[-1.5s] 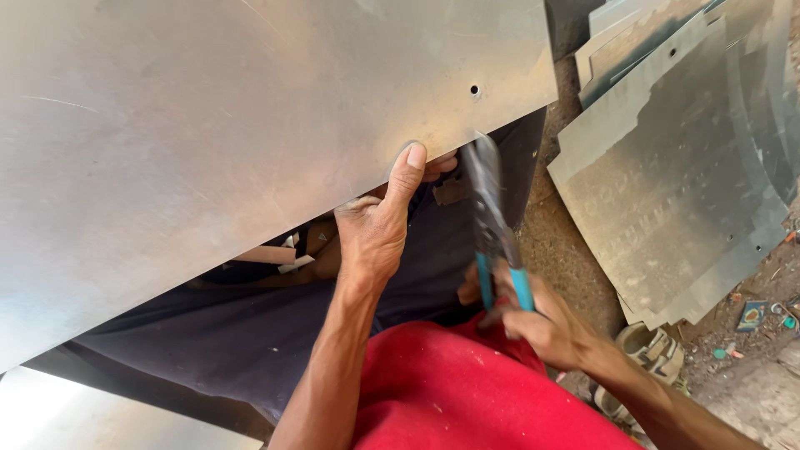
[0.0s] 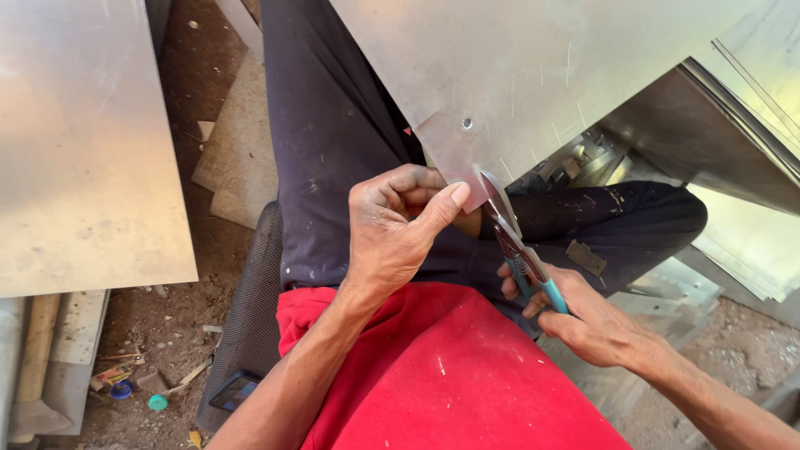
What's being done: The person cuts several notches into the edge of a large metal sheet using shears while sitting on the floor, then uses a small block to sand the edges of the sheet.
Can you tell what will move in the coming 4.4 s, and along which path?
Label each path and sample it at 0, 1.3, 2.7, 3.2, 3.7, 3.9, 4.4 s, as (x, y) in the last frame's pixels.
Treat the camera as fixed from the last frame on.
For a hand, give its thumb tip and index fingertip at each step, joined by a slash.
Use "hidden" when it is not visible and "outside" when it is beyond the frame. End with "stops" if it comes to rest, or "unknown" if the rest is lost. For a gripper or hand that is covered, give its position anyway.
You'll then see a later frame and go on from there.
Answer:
teal-handled metal shears: (516, 247) (506, 213) (511, 163) (589, 272) (613, 290) (606, 282) (624, 271)
large notched metal sheet: (525, 63) (541, 22) (412, 51) (575, 44) (714, 100) (712, 99) (695, 89)
left hand: (463, 190)/(459, 193) (423, 183)/(393, 148) (364, 167)/(358, 134) (571, 204)/(566, 186) (699, 231)/(693, 226) (691, 226)/(684, 221) (685, 232)/(676, 227)
right hand: (545, 321)/(506, 273) (540, 285)/(533, 273) (568, 206)/(564, 202) (588, 344)/(554, 305) (581, 354)/(570, 295) (576, 344)/(566, 300) (580, 324)/(572, 309)

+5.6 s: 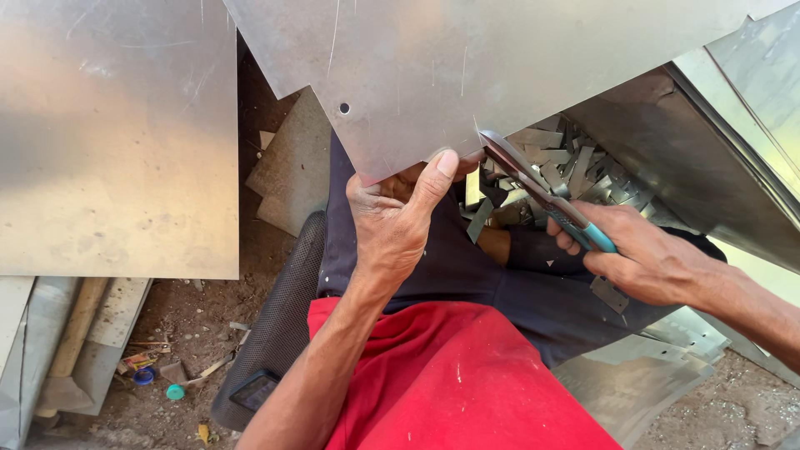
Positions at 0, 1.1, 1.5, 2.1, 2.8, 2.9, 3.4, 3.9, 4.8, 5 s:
teal-handled metal shears: (545, 198) (563, 189) (566, 193) outside (663, 276) (640, 271) (662, 334) (721, 361) stops
large notched metal sheet: (462, 56) (478, 60) (485, 60) (622, 75) (603, 107) (584, 113) (598, 101) (713, 87) outside hidden
left hand: (449, 162)/(456, 150) (451, 163)/(453, 160) (458, 167)/(459, 158) (534, 185)/(523, 195) (477, 202)/(475, 185) (477, 202)/(473, 187) (567, 183)/(550, 179) (543, 187)/(542, 179) (423, 94)/(441, 111) (447, 126)/(457, 161)
right hand: (590, 263)/(554, 230) (550, 267)/(543, 259) (582, 269)/(563, 254) (533, 335)/(518, 297) (533, 326)/(511, 292) (526, 319)/(507, 292) (575, 357)/(573, 348) (602, 365)/(616, 359) (606, 204)/(619, 204) (602, 239)/(620, 231)

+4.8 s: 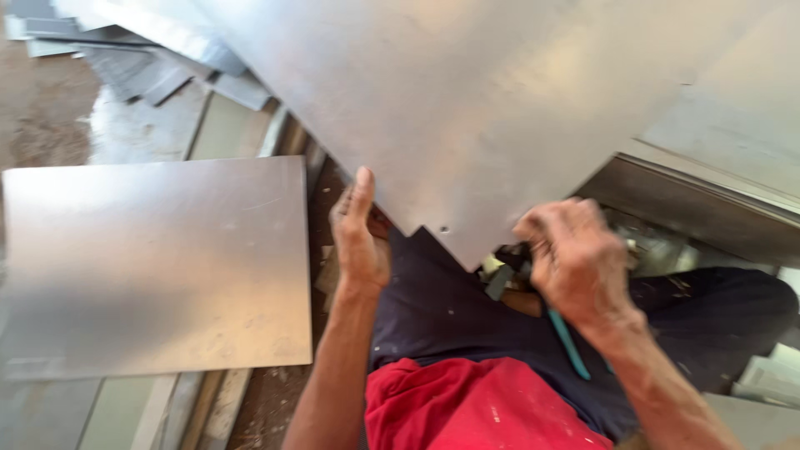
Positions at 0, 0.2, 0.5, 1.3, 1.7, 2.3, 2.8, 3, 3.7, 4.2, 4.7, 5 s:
large notched metal sheet: (475, 87) (426, 87) (581, 119) (702, 219) outside outside outside stops
large metal sheet with a round dimple: (731, 119) (731, 119) (731, 119) (731, 119) (731, 119) (678, 44) (594, 92) (583, 93) (620, 130) (616, 131) (631, 131) (618, 127)
small flat dark block: (613, 318) (613, 318) (613, 318) (613, 318) (613, 318) (613, 318) (613, 318) (644, 307) outside outside outside (773, 373)
left hand: (364, 179)/(384, 187) (389, 195)/(403, 217) (453, 240)/(440, 236) (483, 327)/(471, 320) outside outside (711, 254)/(798, 189) (712, 234)/outside (695, 262)/(792, 272) (691, 267)/(791, 277) (693, 272)/(795, 283) (685, 267)/(790, 285)
right hand: (528, 225)/(537, 222) (555, 258)/(569, 248) (564, 324)/(552, 299) (719, 412)/(704, 409) outside outside (739, 353)/(721, 356) (616, 308)/(636, 291) outside outside (771, 339)/(766, 339) (761, 368)/(763, 359)

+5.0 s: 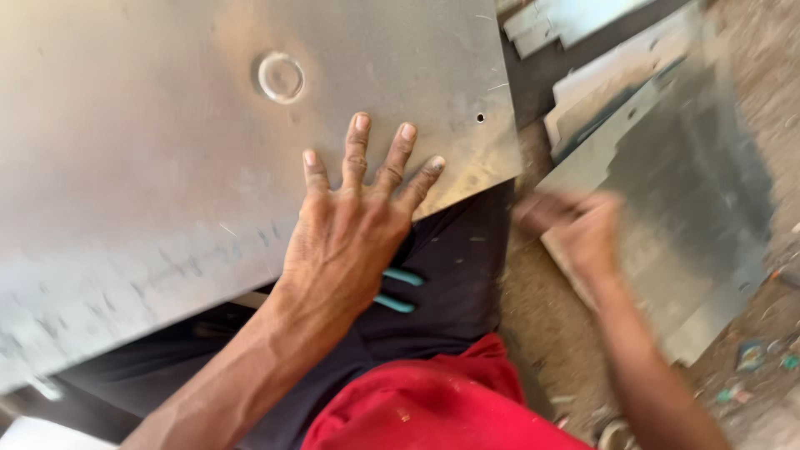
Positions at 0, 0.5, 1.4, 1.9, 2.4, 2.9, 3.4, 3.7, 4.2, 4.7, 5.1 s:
teal-handled metal shears: (392, 288) (332, 293) (386, 299) (381, 278) (422, 286) (408, 273) (393, 255) (388, 244) (510, 246) (433, 212) (434, 207)
large metal sheet with a round dimple: (225, 144) (237, 170) (246, 229) (257, 239) (245, 199) (244, 218) (249, 221) (247, 218) (201, 185) (207, 146) (214, 163)
left hand: (370, 220)/(447, 152) (381, 205)/(387, 188) (314, 320)/(313, 303) (293, 334)/(289, 320) (374, 233)/(377, 222) (366, 240)/(363, 228) (371, 244)/(376, 239) (374, 250)/(380, 247) (334, 259)/(343, 255) (414, 162)/(409, 152) (413, 169)/(407, 159)
right hand: (540, 195)/(541, 180) (396, 306)/(406, 275) (487, 304)/(452, 285) (470, 275)/(472, 266) (454, 365)/(418, 325) (431, 343)/(415, 328) (423, 321)/(408, 308) (412, 306)/(404, 297) (513, 311)/(498, 298) (421, 293)/(406, 283) (432, 289)/(422, 291)

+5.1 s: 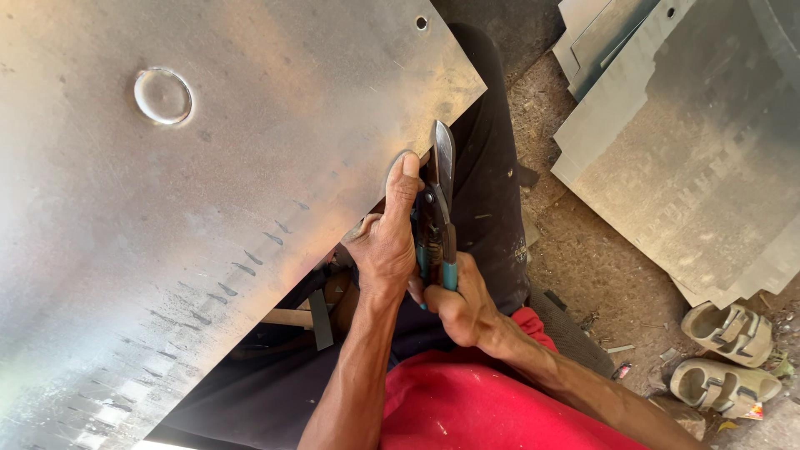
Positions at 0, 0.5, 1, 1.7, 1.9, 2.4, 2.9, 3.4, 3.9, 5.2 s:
teal-handled metal shears: (439, 210) (486, 285) (346, 302) (346, 289) (309, 322) (402, 291) (393, 279) (395, 275) (410, 280) (406, 236)
large metal sheet with a round dimple: (194, 162) (182, 247) (154, 317) (150, 334) (144, 338) (126, 322) (151, 266) (164, 246) (183, 260) (177, 241)
left hand: (413, 166)/(405, 155) (325, 270)/(331, 273) (292, 311)/(267, 298) (292, 320)/(265, 299) (295, 323)/(274, 305) (276, 329)/(282, 317) (336, 229)/(327, 221) (249, 279)/(243, 268) (295, 259)/(295, 253) (352, 196)/(362, 197)
right hand: (436, 293)/(425, 296) (550, 321)/(514, 292) (459, 275)/(429, 258) (448, 256)/(449, 248) (422, 278)/(414, 271) (488, 292)/(484, 285) (436, 343)/(412, 321) (441, 332)/(426, 327) (494, 310)/(466, 289) (460, 278)/(456, 271)

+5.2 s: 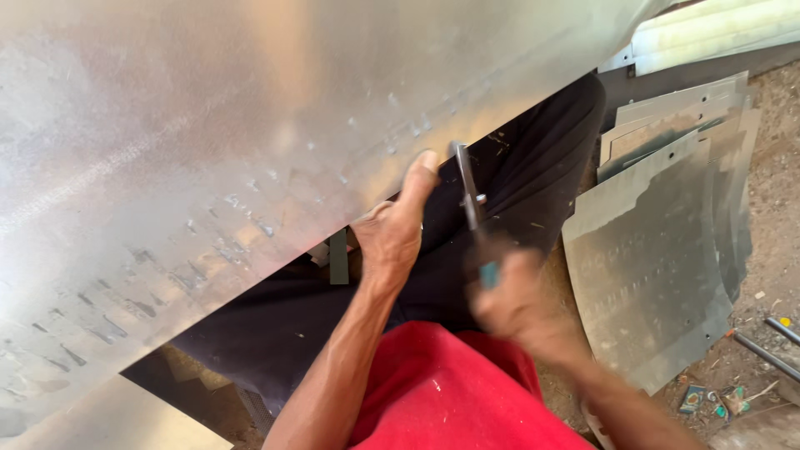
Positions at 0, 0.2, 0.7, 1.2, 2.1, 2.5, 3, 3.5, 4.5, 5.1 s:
teal-handled metal shears: (474, 212) (495, 212) (487, 216) (426, 247) (332, 274) (392, 261) (425, 208) (460, 298) stops
large metal sheet with a round dimple: (250, 131) (220, 151) (212, 177) (143, 226) (54, 328) (113, 294) (129, 274) (182, 240) (297, 183) (254, 185)
small flat dark block: hidden hidden hidden hidden hidden hidden hidden hidden (572, 228) (515, 177)
left hand: (428, 159)/(428, 165) (439, 148)/(436, 152) (401, 228)/(372, 188) (198, 291)/(191, 284) (169, 341)/(178, 324) (336, 228)/(335, 213) (329, 209)/(347, 202) (391, 266)/(381, 254) (422, 260)/(413, 257) (426, 245)/(427, 237)
right hand: (482, 274)/(479, 266) (519, 255)/(519, 249) (497, 277)/(489, 270) (469, 295)/(454, 291) (401, 295)/(397, 289) (411, 347)/(396, 324) (487, 244)/(488, 235) (520, 320)/(519, 300) (584, 215)/(584, 210) (496, 181)/(507, 166)

